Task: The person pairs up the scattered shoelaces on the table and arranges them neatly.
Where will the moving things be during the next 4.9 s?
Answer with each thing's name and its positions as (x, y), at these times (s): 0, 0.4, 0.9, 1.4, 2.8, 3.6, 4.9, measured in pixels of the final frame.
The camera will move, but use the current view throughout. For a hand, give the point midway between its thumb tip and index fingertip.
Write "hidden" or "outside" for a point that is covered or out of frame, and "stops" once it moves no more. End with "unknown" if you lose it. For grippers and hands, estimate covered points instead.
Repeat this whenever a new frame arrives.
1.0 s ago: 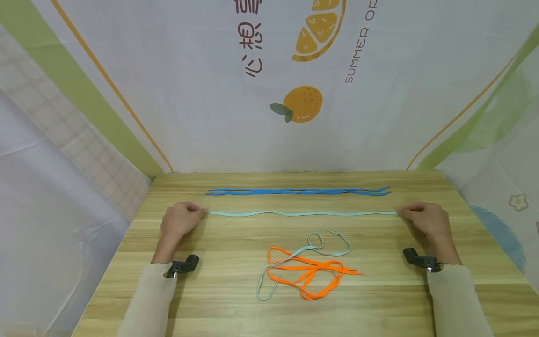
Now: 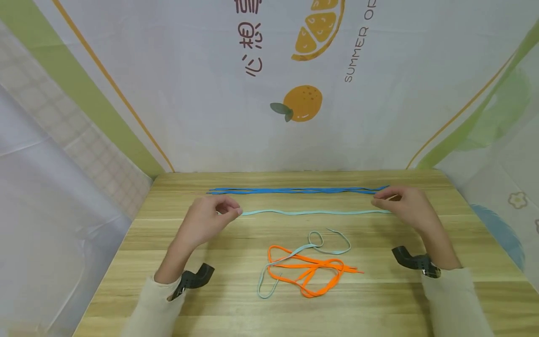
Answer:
light mint shoelace: (303, 248) (303, 248) (303, 248) (303, 248) (306, 222) (311, 211) (311, 210)
left hand: (236, 212) (257, 257) (252, 283) (249, 269) (219, 229) (212, 224) (193, 212)
right hand: (369, 201) (339, 217) (332, 228) (331, 234) (392, 198) (419, 196) (423, 205)

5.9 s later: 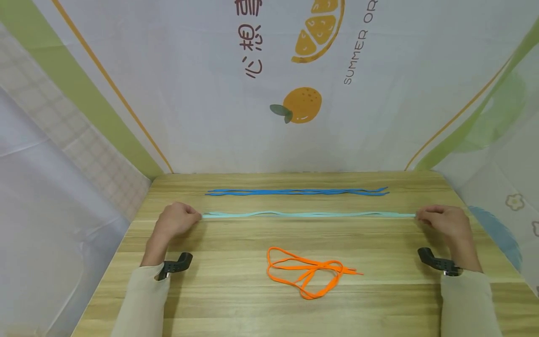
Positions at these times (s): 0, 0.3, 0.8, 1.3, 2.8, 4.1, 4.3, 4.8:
left hand: (194, 218) (195, 219) (198, 222) (197, 224) (193, 216) (240, 217) (255, 234) (265, 263)
right hand: (418, 214) (417, 213) (411, 214) (404, 215) (401, 215) (362, 205) (342, 215) (315, 238)

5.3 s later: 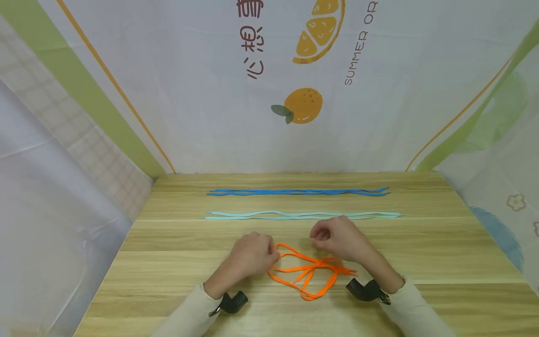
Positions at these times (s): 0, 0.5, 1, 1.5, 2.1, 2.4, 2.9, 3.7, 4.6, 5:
orange shoelace: (299, 256) (296, 253) (298, 247) (301, 242) (307, 235) (311, 233) (314, 231) (315, 219) (312, 214) (311, 215)
left hand: (269, 259) (285, 262) (283, 256) (275, 250) (270, 246) (270, 249) (267, 253) (239, 236) (208, 217) (201, 217)
right hand: (308, 243) (291, 251) (303, 250) (321, 242) (347, 227) (360, 218) (377, 208) (400, 206) (410, 214) (415, 214)

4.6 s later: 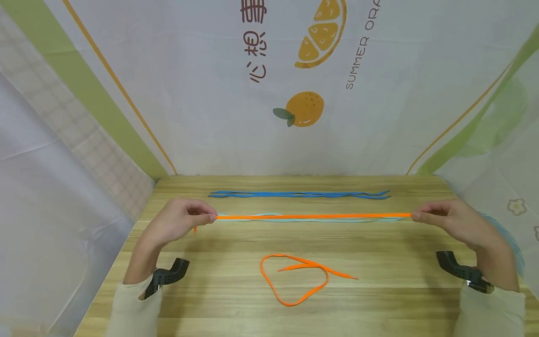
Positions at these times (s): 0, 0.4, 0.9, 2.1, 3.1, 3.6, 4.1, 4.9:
orange shoelace: (313, 216) (312, 217) (311, 221) (309, 238) stops
left hand: (210, 219) (203, 218) (197, 221) (202, 240) (201, 241) (199, 238) (193, 238) (188, 236)
right hand: (411, 217) (416, 217) (420, 222) (409, 236) (407, 239) unknown

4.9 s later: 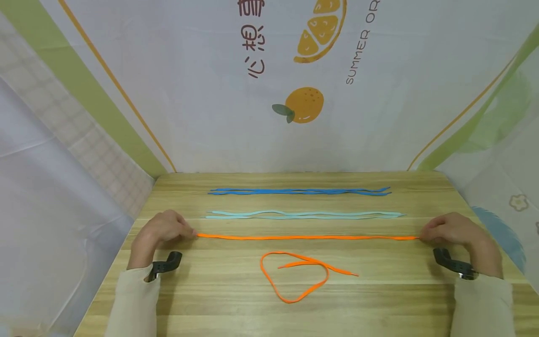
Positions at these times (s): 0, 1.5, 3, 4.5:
orange shoelace: (289, 301) (289, 303) (293, 304) (294, 313)
left hand: (187, 234) (292, 254) (261, 266) (290, 245)
right hand: (422, 235) (292, 272) (340, 266) (350, 259)

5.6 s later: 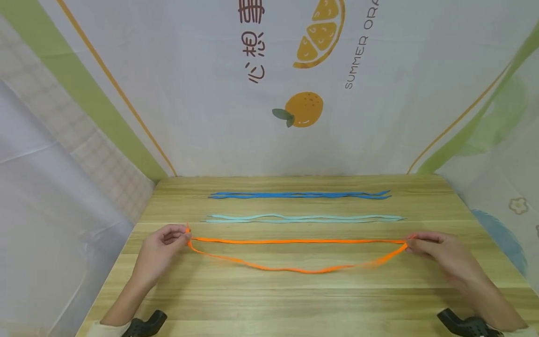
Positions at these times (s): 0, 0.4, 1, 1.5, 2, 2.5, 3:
orange shoelace: (299, 271) (300, 239) (303, 241) (303, 244) stops
left hand: (186, 234) (165, 231) (171, 238) (179, 241) (189, 240) stops
right hand: (402, 243) (424, 238) (428, 243) (421, 241) (418, 242) (414, 242) (413, 242)

